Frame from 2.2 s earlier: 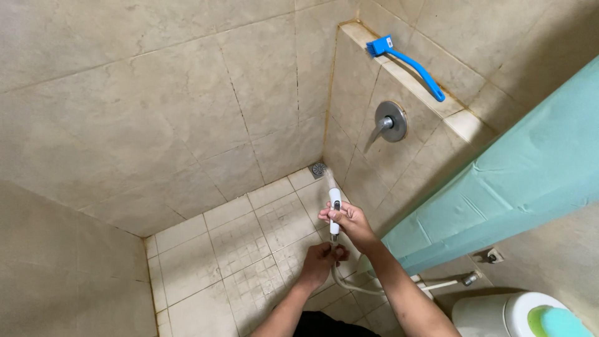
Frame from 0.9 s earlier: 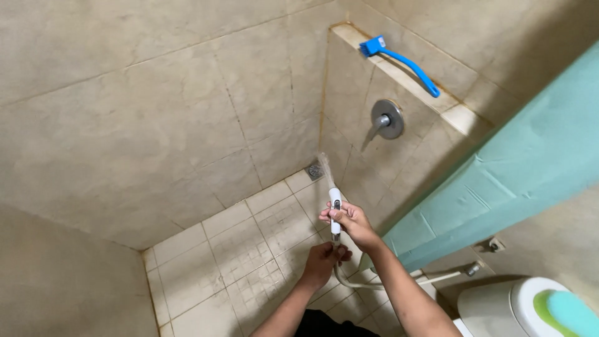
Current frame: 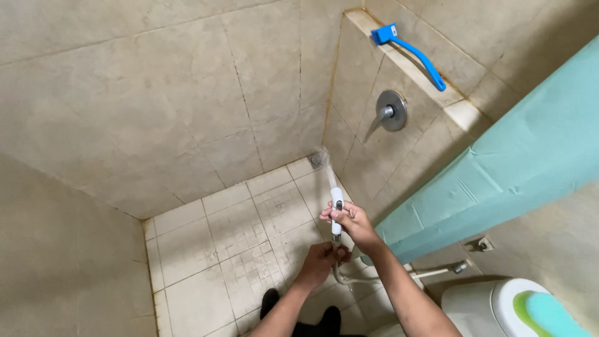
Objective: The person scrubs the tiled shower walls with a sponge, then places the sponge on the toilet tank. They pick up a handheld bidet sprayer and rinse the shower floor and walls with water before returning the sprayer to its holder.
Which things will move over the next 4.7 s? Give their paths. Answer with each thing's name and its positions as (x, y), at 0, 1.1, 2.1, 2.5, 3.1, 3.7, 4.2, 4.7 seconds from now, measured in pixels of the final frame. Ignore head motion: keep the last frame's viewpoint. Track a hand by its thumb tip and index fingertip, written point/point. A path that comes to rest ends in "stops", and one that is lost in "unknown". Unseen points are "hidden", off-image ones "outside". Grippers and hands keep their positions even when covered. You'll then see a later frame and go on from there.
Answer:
white handheld bidet sprayer with hose: (337, 212) (333, 234) (351, 236) (346, 234) (317, 234) (292, 235) (346, 233) (366, 240)
left hand: (342, 250)/(347, 253) (341, 275)/(347, 266) (358, 276)/(363, 269) (353, 274)/(358, 267) (330, 271)/(334, 264) (309, 270)/(313, 263) (354, 272)/(358, 266) (370, 279)/(375, 273)
right hand: (335, 211)/(328, 206) (328, 234)/(324, 225) (350, 237)/(341, 223) (341, 236)/(337, 225) (310, 235)/(306, 226) (284, 237)/(280, 231) (343, 234)/(338, 226) (364, 240)/(358, 228)

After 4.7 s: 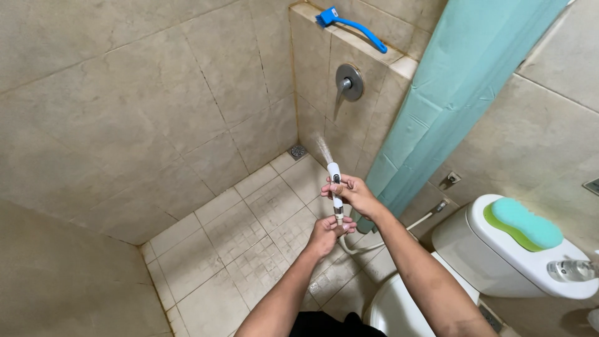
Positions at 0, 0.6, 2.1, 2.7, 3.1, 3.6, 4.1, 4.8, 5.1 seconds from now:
white handheld bidet sprayer with hose: (336, 190) (306, 186) (286, 162) (247, 157) (236, 152) (198, 158) (162, 197) (117, 287) (111, 311)
left hand: (347, 225)/(351, 220) (321, 219)/(325, 216) (303, 189)/(307, 187) (269, 181)/(271, 177) (263, 170)/(263, 167) (229, 171)/(229, 168) (202, 202)/(201, 200) (167, 266)/(165, 264) (160, 282)/(158, 280)
right hand: (332, 186)/(327, 180) (300, 182)/(297, 179) (282, 157)/(278, 159) (241, 153)/(237, 156) (229, 146)/(225, 150) (189, 151)/(184, 158) (152, 195)/(147, 202) (106, 292)/(103, 304) (98, 319)/(97, 330)

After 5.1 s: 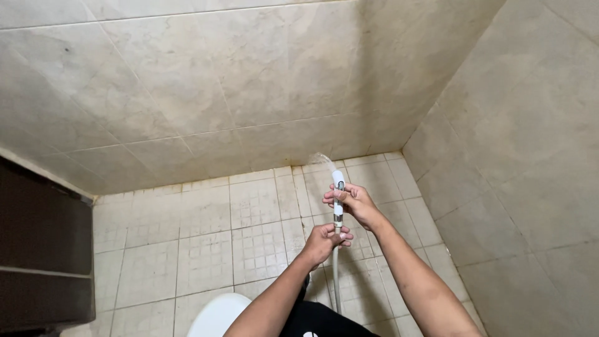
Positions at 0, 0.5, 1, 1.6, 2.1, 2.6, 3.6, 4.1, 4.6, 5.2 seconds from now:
white handheld bidet sprayer with hose: (338, 198) (391, 245) (452, 302) outside outside outside (432, 335) (393, 278) (370, 264) (395, 299)
left hand: (345, 233)/(347, 231) (380, 282)/(385, 281) (425, 334)/(432, 336) outside outside outside outside (374, 317)/(379, 318) (356, 303)/(361, 305) (369, 335)/outside
right hand: (336, 191)/(329, 188) (393, 237)/(386, 232) (458, 294)/(452, 286) outside outside outside (440, 327)/(433, 319) (395, 268)/(389, 263) (371, 254)/(366, 249) (399, 290)/(395, 285)

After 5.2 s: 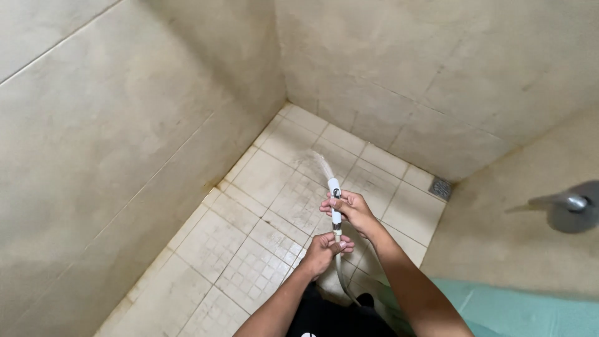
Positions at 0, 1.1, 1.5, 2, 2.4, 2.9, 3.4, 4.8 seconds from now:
white handheld bidet sprayer with hose: (336, 204) (426, 265) (442, 279) (431, 251) (399, 227) (353, 204) (301, 204) (413, 246)
left hand: (344, 243)/(350, 240) (409, 303)/(414, 303) (422, 316)/(428, 316) (415, 294)/(423, 286) (393, 272)/(400, 263) (364, 247)/(367, 236) (323, 242)/(326, 230) (408, 290)/(414, 283)
right hand: (332, 199)/(326, 195) (431, 261)/(423, 253) (448, 275)/(440, 266) (435, 243)/(426, 236) (401, 220)/(392, 213) (350, 197)/(341, 194) (295, 200)/(289, 198) (417, 238)/(406, 232)

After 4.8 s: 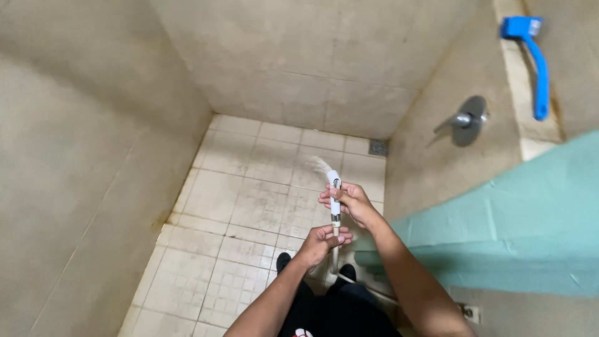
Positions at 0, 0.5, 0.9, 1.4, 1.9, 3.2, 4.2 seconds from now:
white handheld bidet sprayer with hose: (335, 198) (360, 213) (338, 204) (294, 184) (245, 189) (329, 162) (337, 134)
left hand: (343, 237)/(348, 230) (359, 254)/(365, 249) (344, 245)/(349, 238) (312, 220)/(316, 213) (275, 217)/(277, 209) (337, 202)/(341, 196) (342, 173)/(346, 169)
right hand: (332, 189)/(326, 188) (359, 205)/(351, 202) (336, 196)/(329, 194) (288, 177)/(284, 178) (234, 185)/(233, 188) (328, 153)/(321, 152) (334, 128)/(329, 124)

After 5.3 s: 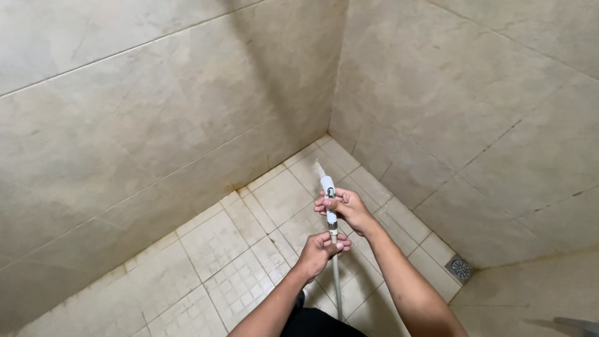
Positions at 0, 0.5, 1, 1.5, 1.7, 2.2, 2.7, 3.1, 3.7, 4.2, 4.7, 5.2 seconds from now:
white handheld bidet sprayer with hose: (330, 202) (334, 215) (392, 252) (443, 311) (456, 327) (435, 295) (392, 253) (353, 241) (345, 264) (402, 283) outside outside
left hand: (341, 244)/(345, 238) (343, 258)/(347, 252) (383, 296)/(388, 293) outside outside (411, 336)/(418, 335) (385, 298)/(390, 295) (359, 287)/(363, 280) (357, 310)/(361, 303) (395, 332)/(401, 328) outside outside
right hand: (326, 200)/(320, 193) (330, 212)/(325, 205) (391, 247)/(385, 240) (448, 307)/(442, 297) (461, 323)/(455, 312) (439, 291)/(433, 282) (392, 249)/(386, 241) (350, 238)/(344, 230) (341, 261)/(333, 254) (402, 279)/(395, 269) outside/(470, 336) outside

